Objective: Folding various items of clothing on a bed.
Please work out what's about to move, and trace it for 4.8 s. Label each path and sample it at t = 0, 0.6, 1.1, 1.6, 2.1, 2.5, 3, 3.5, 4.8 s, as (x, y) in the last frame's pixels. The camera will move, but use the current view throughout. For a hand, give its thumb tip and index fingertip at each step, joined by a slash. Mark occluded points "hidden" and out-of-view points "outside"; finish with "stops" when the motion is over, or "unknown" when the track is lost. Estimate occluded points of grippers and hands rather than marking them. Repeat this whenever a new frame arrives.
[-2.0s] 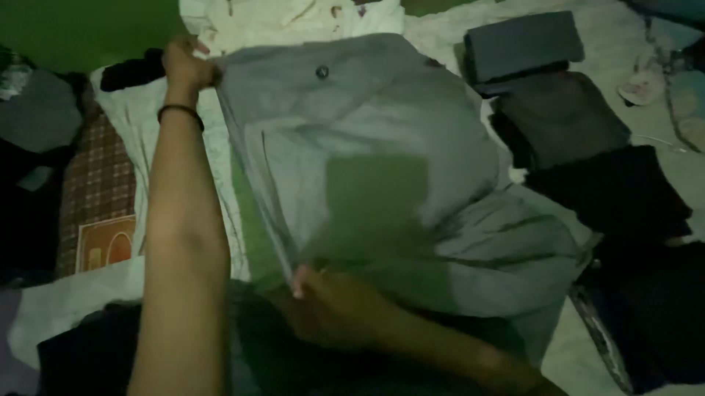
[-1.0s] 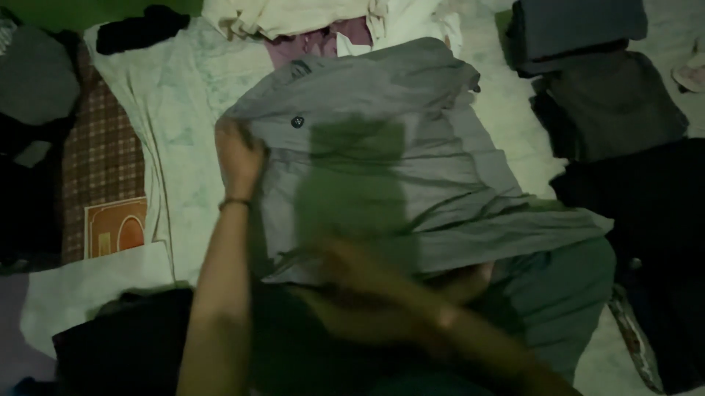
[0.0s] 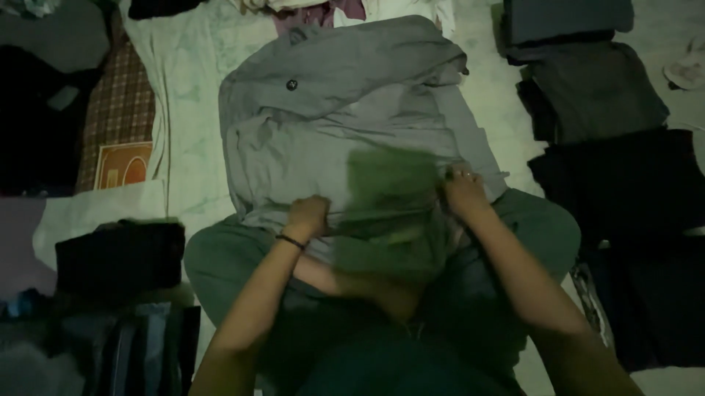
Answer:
gray jacket: (356, 141) (358, 147) (356, 157) (353, 161) (354, 145) (350, 141) (352, 137) (349, 137) (357, 146)
left hand: (323, 227)/(322, 212) (329, 235)/(329, 223) (315, 202)/(302, 206) (275, 169)/(278, 171) (295, 180)/(289, 150) (340, 230)/(351, 207) (333, 233)/(345, 216) (319, 223)/(330, 210) (258, 148)/(226, 149)
right hand: (447, 196)/(446, 182) (420, 220)/(418, 209) (433, 196)/(424, 170) (481, 152)/(487, 147) (483, 130)/(506, 112) (476, 167)/(495, 160) (473, 165)/(493, 158) (510, 143)/(508, 147) (432, 101)/(449, 88)

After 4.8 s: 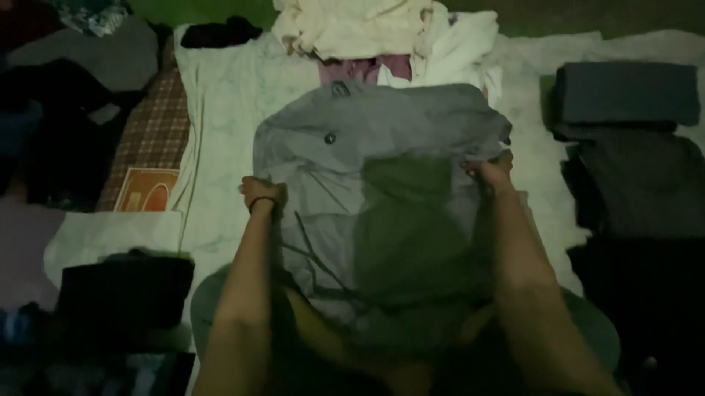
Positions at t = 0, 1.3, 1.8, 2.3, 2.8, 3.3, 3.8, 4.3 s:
gray jacket: (383, 198) (385, 178) (384, 179) (383, 166) (381, 171) (383, 178) stops
left hand: (284, 187)/(253, 184) (270, 205)/(239, 192) (256, 205)/(246, 211) (249, 196)/(248, 206) (267, 186)/(259, 184) (346, 254)/(348, 240) (345, 241)/(348, 227) (337, 238)/(344, 224)
right hand: (466, 164)/(485, 152) (512, 222)/(529, 231) (506, 227)/(520, 225) (522, 225)/(532, 217) (515, 233)/(529, 227) (523, 226)/(530, 226) (528, 220)/(532, 221) (528, 222)/(537, 226)

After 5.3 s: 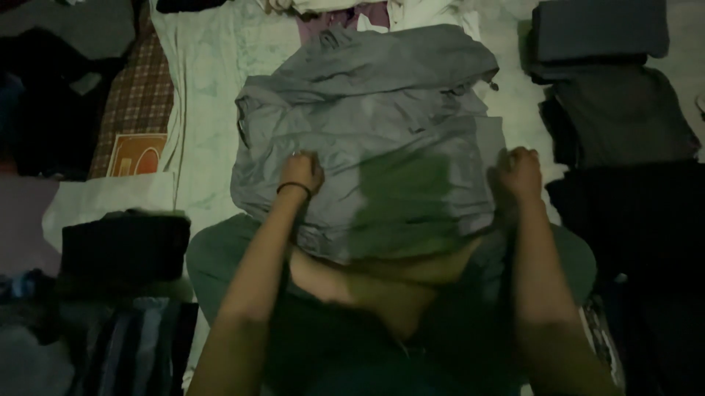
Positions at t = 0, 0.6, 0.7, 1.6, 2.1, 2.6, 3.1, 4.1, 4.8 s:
gray jacket: (367, 143) (371, 152) (372, 150) (370, 149) (368, 144) (365, 132) (366, 136) (366, 129) (367, 122)
left hand: (319, 171)/(315, 165) (322, 140)/(319, 139) (319, 133)/(316, 126) (242, 163)/(238, 153) (272, 157)/(260, 141) (380, 241)/(383, 223) (321, 245)/(323, 238) (198, 64)/(201, 66) (223, 154)/(217, 152)
right hand: (497, 169)/(514, 153) (466, 141)/(467, 128) (470, 134)/(471, 124) (472, 136)/(477, 122) (440, 206)/(435, 199) (413, 226)/(406, 211) (472, 210)/(466, 185) (494, 140)/(492, 139) (515, 142)/(513, 150)

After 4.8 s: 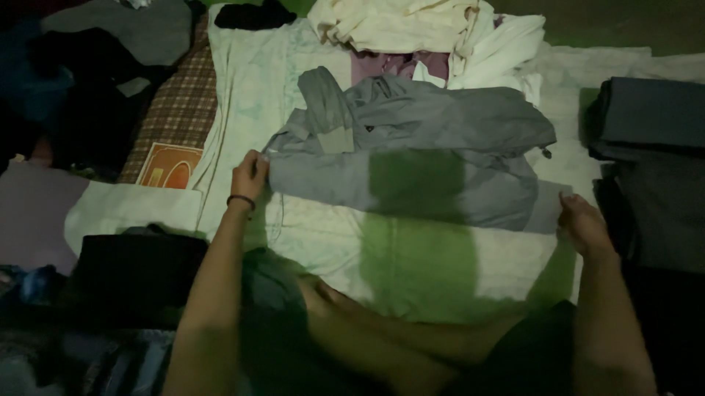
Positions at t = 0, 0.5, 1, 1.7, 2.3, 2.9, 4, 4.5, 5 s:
gray jacket: (413, 152) (409, 158) (401, 166) (401, 181) (401, 172) (398, 170) (397, 180) stops
left hand: (269, 161)/(263, 157) (265, 188)/(260, 193) (253, 201)/(253, 203) (246, 241)/(249, 233) (249, 235)/(243, 234) (304, 228)/(296, 226) (286, 223)/(284, 218) (286, 224)/(285, 217) (387, 124)/(352, 73)
right hand: (561, 196)/(557, 203) (555, 234)/(555, 227) (551, 223)/(553, 227) (545, 250)/(556, 245) (541, 223)/(555, 212) (330, 202)/(326, 179) unknown

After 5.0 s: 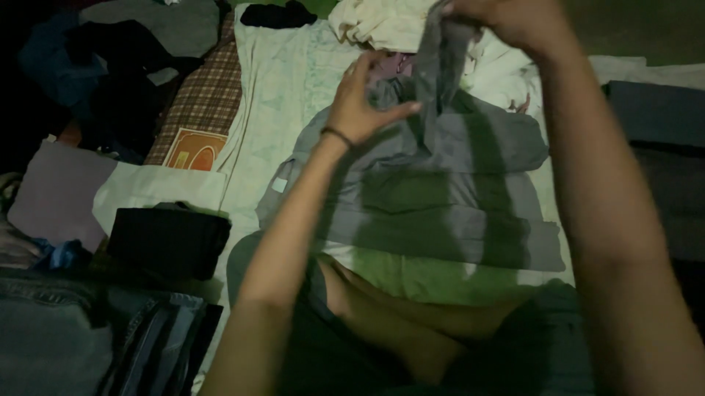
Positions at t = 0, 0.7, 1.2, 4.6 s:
left hand: (410, 109)/(380, 60) (402, 63)/(406, 67) (417, 51)/outside (300, 170)/(322, 183)

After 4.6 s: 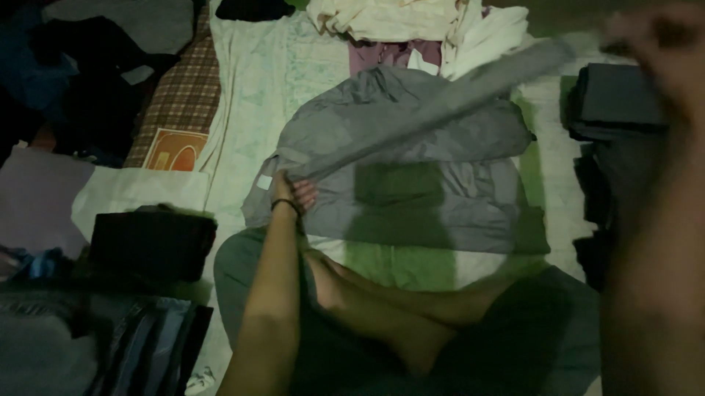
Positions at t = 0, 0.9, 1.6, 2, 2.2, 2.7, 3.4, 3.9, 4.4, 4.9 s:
gray jacket: (397, 160) (392, 158) (395, 162) (402, 165) (402, 168) (392, 174) (387, 173) (397, 176) (395, 176) (399, 172)
left hand: (284, 169)/(308, 181) (263, 183)/(277, 184) (257, 216)/(251, 209) (263, 199)/(251, 193) (284, 185)/(273, 168) (383, 181)/(385, 161) (472, 168)/(449, 123) (378, 145)/(369, 123) (282, 219)/(251, 199) (274, 212)/(262, 213)
right hand: (628, 50)/(627, 56) (549, 216)/(550, 209) (537, 221)/(541, 222) (537, 227)/(544, 231) (538, 219)/(556, 219) (519, 152)/(516, 162) (507, 121)/(510, 115) (558, 117)/(568, 95) (538, 224)/(553, 230) (525, 232)/(539, 232)

